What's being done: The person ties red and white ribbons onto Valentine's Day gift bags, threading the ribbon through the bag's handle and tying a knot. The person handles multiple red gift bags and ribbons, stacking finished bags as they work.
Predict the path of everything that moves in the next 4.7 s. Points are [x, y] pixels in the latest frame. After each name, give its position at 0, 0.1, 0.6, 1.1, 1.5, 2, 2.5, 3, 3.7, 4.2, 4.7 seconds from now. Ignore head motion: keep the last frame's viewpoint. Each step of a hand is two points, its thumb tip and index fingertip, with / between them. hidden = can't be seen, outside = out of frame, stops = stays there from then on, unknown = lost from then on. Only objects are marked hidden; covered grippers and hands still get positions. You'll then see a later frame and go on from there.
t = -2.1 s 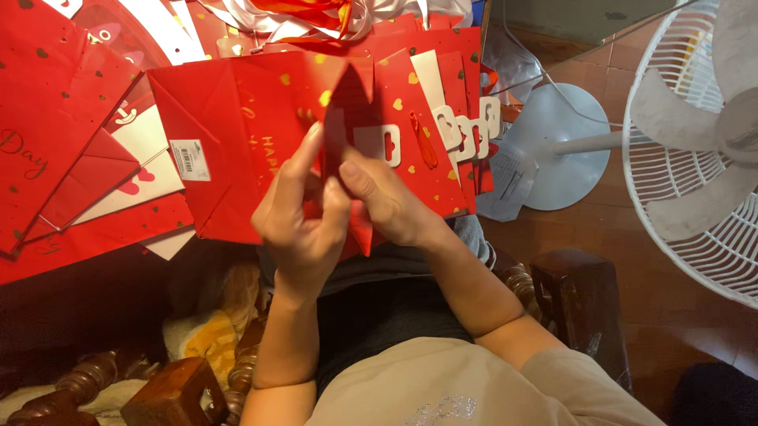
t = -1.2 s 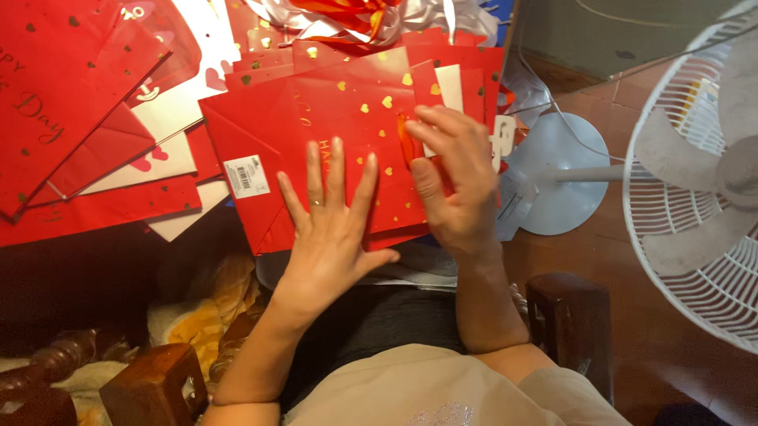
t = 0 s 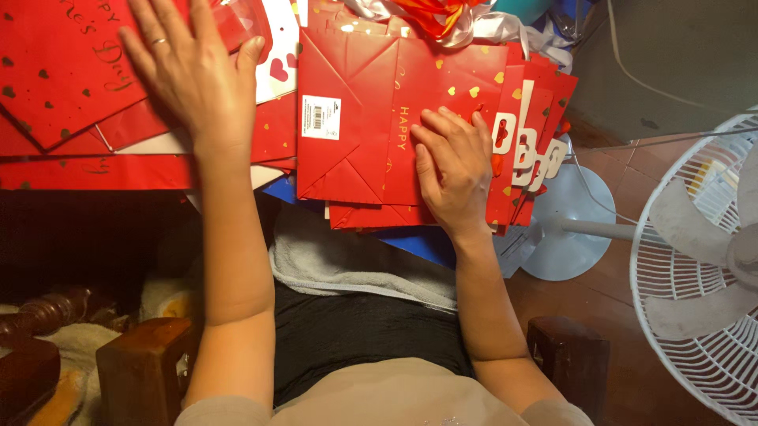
red Valentine's gift bag with gold hearts: [83, 53] [83, 55] [320, 135] [323, 129] [306, 133] [301, 137] [309, 139] [312, 141] [302, 133] stops
red satin ribbon: hidden hidden hidden [422, 0] [440, 72] [416, 179] [438, 165] [532, 218] [436, 213] [427, 225] [391, 168]
left hand: [257, 36]/outside [250, 11]/outside [443, 168]/[421, 154] [434, 158]/[423, 149] [424, 151]/[426, 127] [393, 135]/[408, 124] [433, 187]/[438, 162] [445, 150]/[414, 93] [395, 172]/[378, 117] [380, 171]/[382, 132] [379, 169]/[384, 136]
right hand: [419, 145]/[416, 129] [418, 144]/[416, 128] [474, 127]/[483, 87] [432, 5]/[444, 2] [428, 158]/[431, 152] [439, 211]/[440, 200] [446, 177]/[448, 166] [633, 232]/[630, 208] [442, 149]/[445, 146] [417, 161]/[420, 149] [398, 170]/[400, 165]

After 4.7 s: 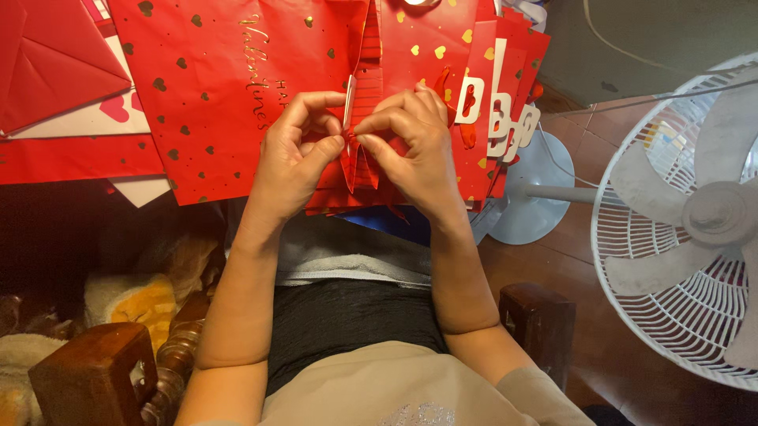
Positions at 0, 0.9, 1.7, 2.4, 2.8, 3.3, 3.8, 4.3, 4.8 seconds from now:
red Valentine's gift bag with gold hearts: [249, 92] [254, 89] [253, 89] [256, 94] [270, 103] [266, 103] [261, 105] stops
red satin ribbon: [355, 136] [329, 124] [332, 125] [299, 135] [275, 175] [196, 168] [358, 120] [356, 125] [352, 122]
left hand: [342, 138]/[346, 101] [299, 110]/[302, 103] [308, 111]/[305, 106] [281, 139]/[265, 139] [200, 215]/[143, 191] outside [343, 81]/[342, 79] [348, 87]/[345, 88] [352, 70]/[348, 80]
right hand: [363, 139]/[365, 132] [371, 144]/[371, 130] [378, 142]/[374, 138] [372, 134]/[376, 122] [389, 123]/[396, 100] [388, 123]/[398, 92] [386, 128]/[394, 87] [385, 132]/[389, 87] [383, 132]/[381, 91]

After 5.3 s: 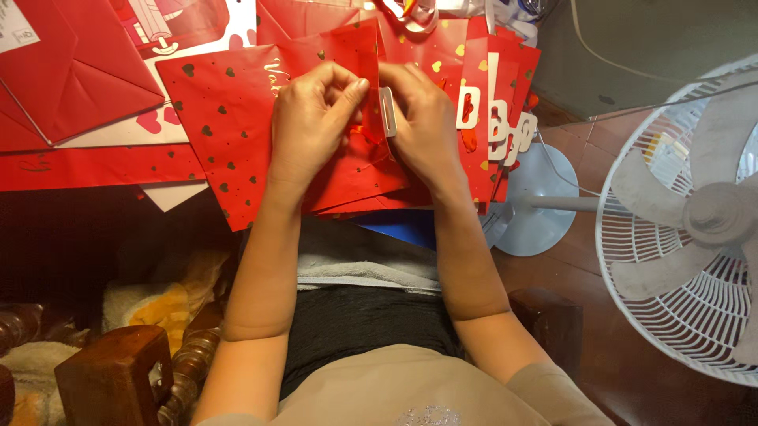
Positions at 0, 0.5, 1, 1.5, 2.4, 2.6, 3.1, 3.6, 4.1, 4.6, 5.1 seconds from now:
red Valentine's gift bag with gold hearts: [272, 121] [285, 118] [279, 123] [279, 123] [281, 125] [282, 122] [276, 116] [313, 108] [327, 146] [309, 91] [308, 93]
red satin ribbon: [365, 136] [320, 114] [341, 87] [347, 94] [462, 53] [460, 53] [365, 108] [355, 112] [423, 159] hidden hidden
left hand: [363, 82]/[360, 94] [263, 72]/[272, 40] [285, 74]/[304, 49] [308, 92]/[313, 62] [415, 141]/[381, 70] [384, 134]/[361, 72] [364, 151]/[359, 96] [353, 171]/[356, 122] [367, 272]/[356, 272] [423, 139]/[384, 71] [417, 156]/[390, 88]
right hand: [379, 92]/[375, 67] [407, 77]/[402, 75] [428, 70]/[429, 48] [470, 59]/[450, 48] [506, 102]/[536, 47] [494, 126]/[548, 53] [415, 122]/[358, 103] [462, 148]/[454, 105] [444, 148]/[437, 122] [473, 94]/[495, 46] outside

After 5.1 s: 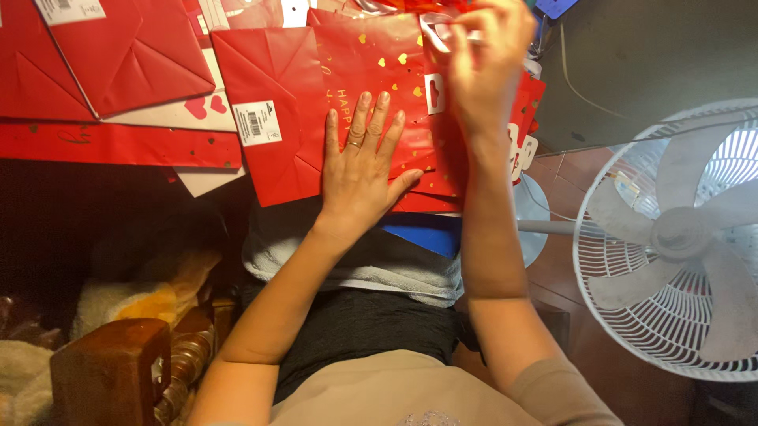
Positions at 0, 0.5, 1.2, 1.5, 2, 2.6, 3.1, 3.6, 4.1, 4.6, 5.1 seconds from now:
red Valentine's gift bag with gold hearts: [326, 109] [325, 106] [320, 114] [317, 112] [308, 112] stops
red satin ribbon: [444, 9] [456, 65] [461, 82] [534, 89] [581, 167] [452, 123] [412, 142] [394, 152] [388, 152] [368, 139] [371, 143]
left hand: [420, 175]/[400, 112] [408, 178]/[401, 110] [411, 157]/[391, 118] [428, 145]/[397, 109] [409, 169]/[406, 120] [404, 176]/[394, 117] [384, 179]/[355, 118] [396, 181]/[363, 121] [380, 156]/[375, 151] [307, 134]/[316, 114] [378, 161]/[369, 151]
right hand: [453, 19]/[461, 16] [403, 152]/[402, 136] [448, 139]/[449, 136] [608, 164]/[616, 146] [729, 156]/[690, 154] [445, 125]/[447, 119] [414, 146]/[413, 143] [394, 158]/[398, 153] [393, 156]/[397, 149] [401, 158]/[403, 150] [399, 168]/[402, 152]

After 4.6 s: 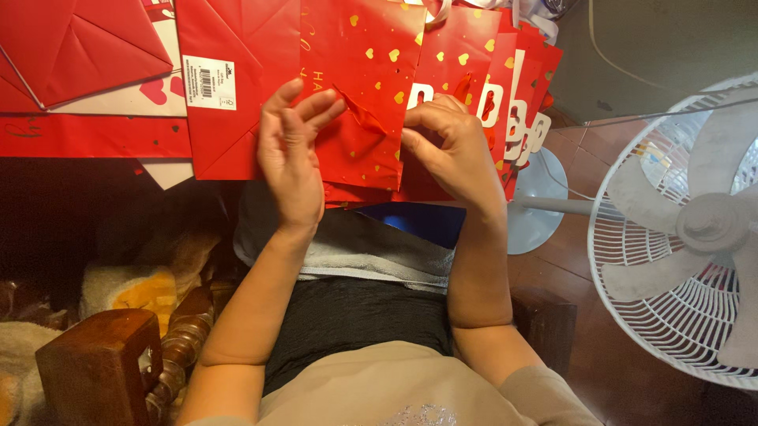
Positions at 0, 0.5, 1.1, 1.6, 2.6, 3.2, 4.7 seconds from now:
red satin ribbon: [361, 116] [365, 120] [381, 116] [325, 103] [293, 99] [213, 109] [372, 138]
left hand: [292, 112]/[303, 88] [374, 140]/[363, 130] [389, 141]/[384, 132] [355, 101]/[350, 105] [220, 74]/[216, 47] [60, 102]/[52, 67] [385, 95]/[368, 95]
right hand: [400, 136]/[402, 127] [397, 148]/[400, 129] [402, 149]/[408, 134] [396, 133]/[399, 132] [397, 112]/[398, 104] [393, 116]/[397, 112] [403, 125]/[396, 85]

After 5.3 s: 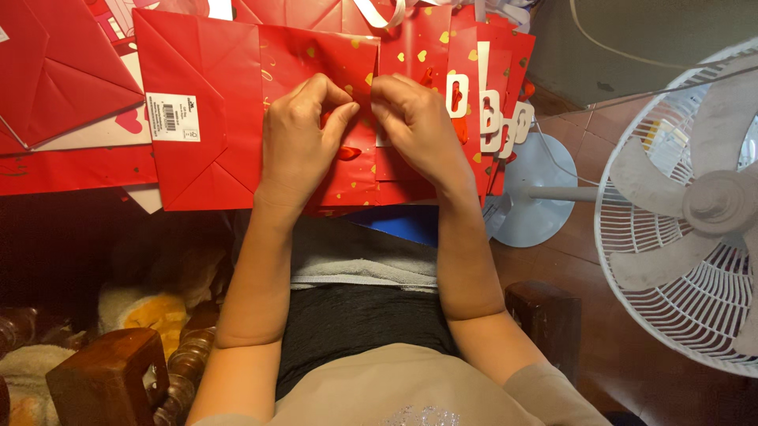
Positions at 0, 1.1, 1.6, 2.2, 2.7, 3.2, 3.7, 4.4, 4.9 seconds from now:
red Valentine's gift bag with gold hearts: [261, 112] [290, 109] [290, 109] [290, 109] [296, 107] [296, 106] [307, 104] [289, 109] [291, 112]
red satin ribbon: [351, 144] [339, 88] [343, 96] [346, 98] [369, 103] [473, 72] [466, 107] [374, 111] [368, 142]
left hand: [354, 103]/[336, 103] [295, 95]/[287, 64] [321, 109]/[316, 81] [324, 109]/[322, 85] [345, 125]/[340, 92] [412, 138]/[353, 87] [417, 146]/[377, 78] [361, 139]/[357, 98] [367, 154]/[363, 116]
right hand: [377, 105]/[375, 99] [468, 61]/[454, 51] [449, 73]/[447, 54] [414, 81]/[415, 71] [471, 60]/[470, 54] [539, 69]/[540, 58] [533, 84]/[538, 70] [426, 135]/[425, 77] [427, 175]/[396, 114]

